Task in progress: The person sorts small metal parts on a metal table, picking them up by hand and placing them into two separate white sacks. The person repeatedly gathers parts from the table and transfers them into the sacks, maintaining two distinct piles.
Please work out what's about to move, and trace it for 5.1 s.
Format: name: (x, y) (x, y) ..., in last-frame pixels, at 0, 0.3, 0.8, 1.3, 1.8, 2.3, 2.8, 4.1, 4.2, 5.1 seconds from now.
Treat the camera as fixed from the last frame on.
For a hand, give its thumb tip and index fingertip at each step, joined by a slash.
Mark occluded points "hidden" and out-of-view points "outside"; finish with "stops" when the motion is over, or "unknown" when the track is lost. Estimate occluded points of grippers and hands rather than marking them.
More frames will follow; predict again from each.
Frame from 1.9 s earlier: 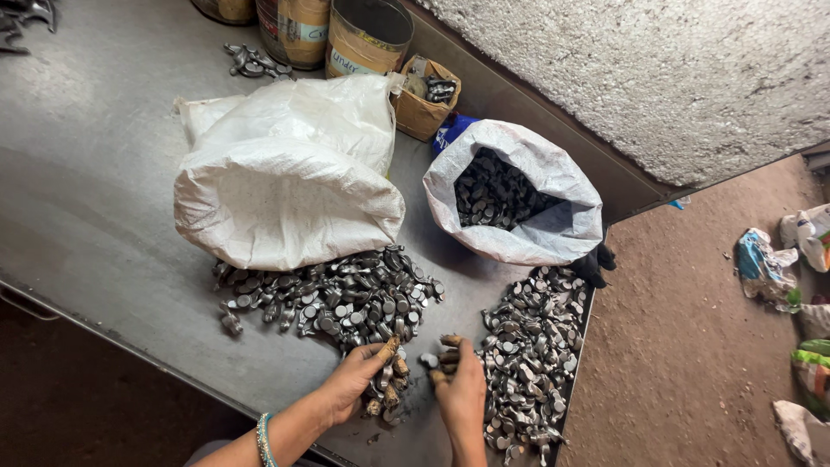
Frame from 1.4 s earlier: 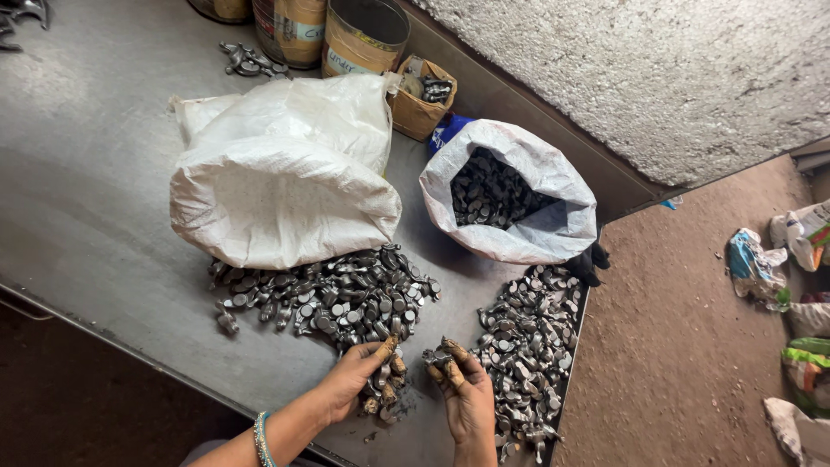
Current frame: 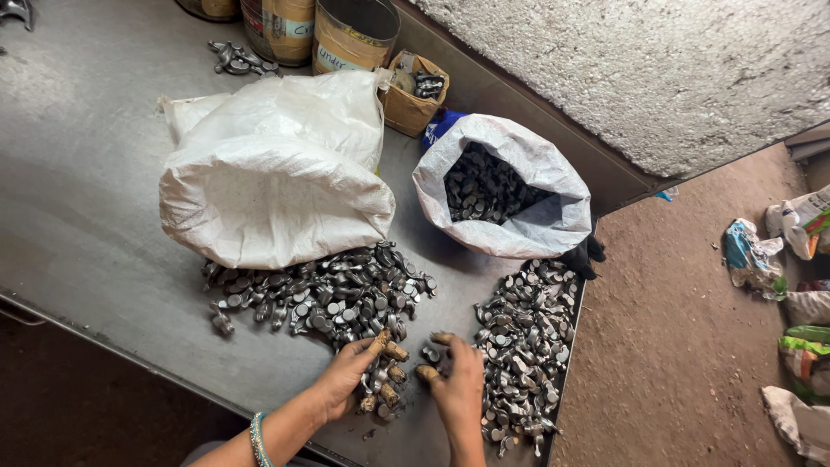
small metal rocker part: hidden hidden hidden hidden hidden (417, 326) (433, 329) (458, 366) (459, 365) hidden
small metal rocker part: hidden hidden hidden hidden hidden hidden hidden (423, 362) (423, 362) (446, 369)
right hand: (427, 368)/(443, 342) (436, 348)/(442, 328) (455, 363)/(455, 350) (463, 358)/(466, 346) (399, 305)/(409, 280) (427, 356)/(430, 343) (428, 340)/(439, 316) (476, 360)/(471, 357) (473, 358)/(465, 357) (450, 378)/(459, 361)

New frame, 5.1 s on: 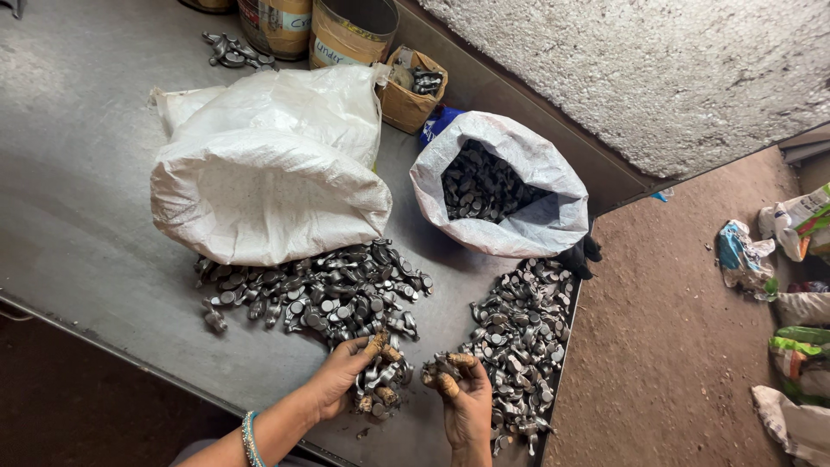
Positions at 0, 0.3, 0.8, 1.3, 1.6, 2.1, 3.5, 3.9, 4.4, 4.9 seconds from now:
small metal rocker part: hidden hidden hidden (411, 333) (437, 348) (435, 368) hidden hidden hidden hidden
small metal rocker part: hidden hidden hidden hidden hidden hidden (421, 321) (441, 361) (440, 370) (442, 376)
right hand: (443, 376)/(453, 359) (441, 377)/(451, 359) (458, 366)/(443, 361) (413, 346)/(409, 310) (423, 354)/(431, 337) (443, 380)/(455, 352) (407, 326)/(414, 302) (455, 363)/(451, 349) (459, 375)/(451, 361) (466, 364)/(453, 368)

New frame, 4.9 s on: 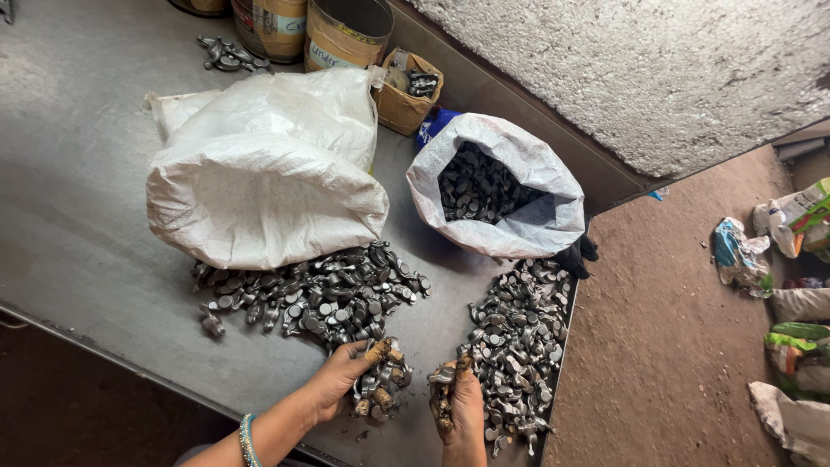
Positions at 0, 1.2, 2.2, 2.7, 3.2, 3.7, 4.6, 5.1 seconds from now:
small metal rocker part: hidden (432, 359) (415, 363) hidden hidden hidden hidden hidden
small metal rocker part: hidden hidden hidden (413, 368) (428, 376) (490, 367) hidden hidden
small metal rocker part: hidden hidden hidden hidden hidden hidden (442, 307) (427, 330)
left hand: (380, 348)/(386, 345) (378, 345)/(389, 345) (375, 346)/(386, 343) (374, 353)/(374, 339) (376, 355)/(381, 342) (381, 351)/(386, 344) (389, 328)/(382, 295) (360, 399)/(350, 326)
right hand: (465, 365)/(451, 369) (433, 369)/(443, 344) (417, 374)/(416, 355) (404, 378)/(416, 353) (428, 391)/(447, 364) (492, 355)/(488, 348) (430, 308)/(440, 282) (411, 339)/(431, 302)

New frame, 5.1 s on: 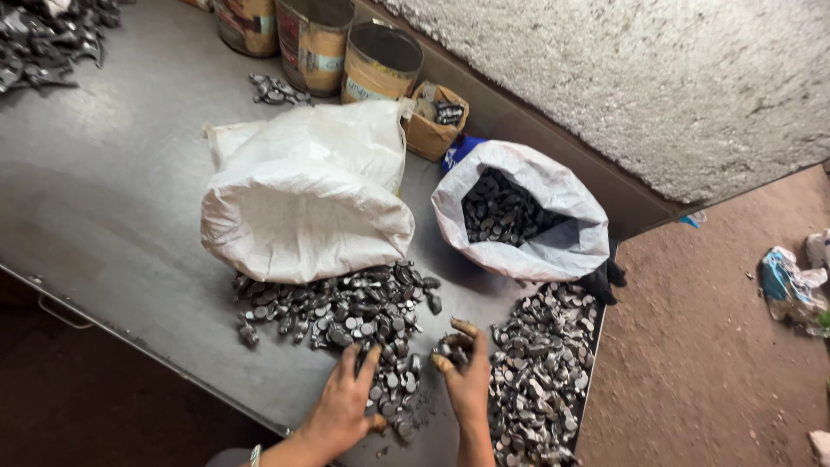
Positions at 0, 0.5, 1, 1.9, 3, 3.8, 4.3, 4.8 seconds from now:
small metal rocker part: (453, 352) (456, 398) hidden hidden hidden hidden hidden hidden
small metal rocker part: hidden hidden (441, 368) (427, 400) (366, 388) (392, 408) (364, 288) (369, 49)
left hand: (384, 419)/(376, 344) (399, 408)/(392, 339) (391, 407)/(395, 359) (413, 410)/(410, 393) (387, 394)/(380, 378) (411, 426)/(412, 400) (393, 290)/(385, 288) (398, 37)/(376, 5)
right hand: (436, 360)/(456, 324) (447, 404)/(466, 377) (438, 364)/(446, 344) (446, 407)/(444, 389) (527, 386)/(526, 376) (453, 414)/(446, 405) (408, 350)/(412, 335) (410, 338)/(415, 322)

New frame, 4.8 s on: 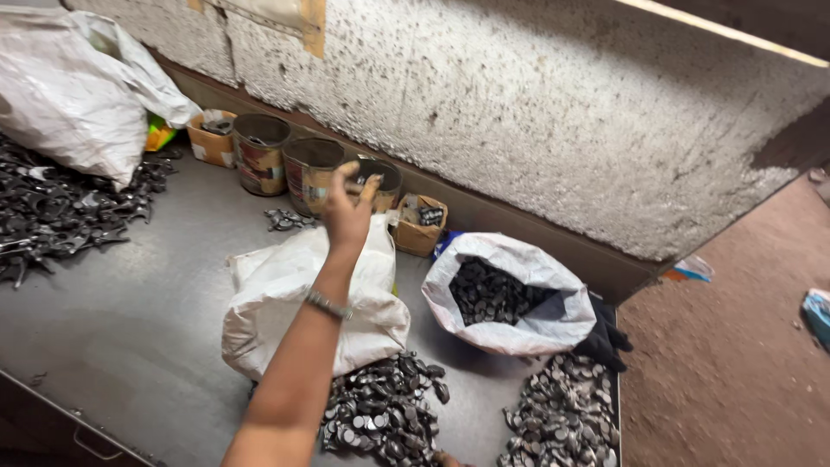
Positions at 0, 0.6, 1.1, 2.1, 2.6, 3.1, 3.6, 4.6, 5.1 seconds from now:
small metal rocker part: hidden hidden hidden hidden (422, 466) outside outside hidden hidden
left hand: (381, 171)/(361, 152) outside outside outside/(381, 451) outside/(379, 457) outside/(401, 465) outside outside outside
right hand: (435, 443)/(437, 424) outside outside outside outside/(426, 447) outside outside outside/(454, 464) outside

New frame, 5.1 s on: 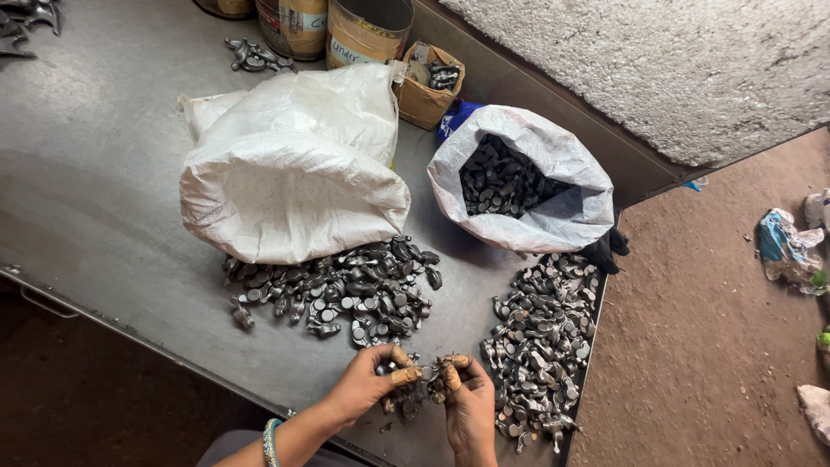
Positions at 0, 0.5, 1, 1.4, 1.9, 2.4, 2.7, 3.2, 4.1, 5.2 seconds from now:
small metal rocker part: hidden (424, 371) (459, 366) (474, 376) (471, 379) hidden hidden hidden hidden hidden
small bunch of metal parts: (392, 377) (374, 365) (376, 355) (388, 365) (390, 370) (385, 390) (376, 382) (386, 402) (384, 418) (375, 392)
small metal rocker part: hidden hidden hidden hidden hidden hidden (423, 363) (432, 378) (428, 381) (442, 357)
left hand: (414, 374)/(409, 370) (382, 343)/(384, 347) (394, 367)/(384, 330) (411, 380)/(401, 343) (413, 382)/(404, 357) (390, 350)/(406, 362) (389, 359)/(396, 357) (418, 396)/(416, 370) (410, 377)/(422, 391) (395, 364)/(397, 353)
right hand: (449, 370)/(452, 362) (413, 382)/(428, 357) (471, 370)/(467, 350) (485, 385)/(487, 365) (481, 388)/(482, 362) (429, 378)/(431, 354) (418, 369)/(425, 349) (456, 388)/(465, 376) (451, 380)/(444, 366) (445, 370)/(469, 346)

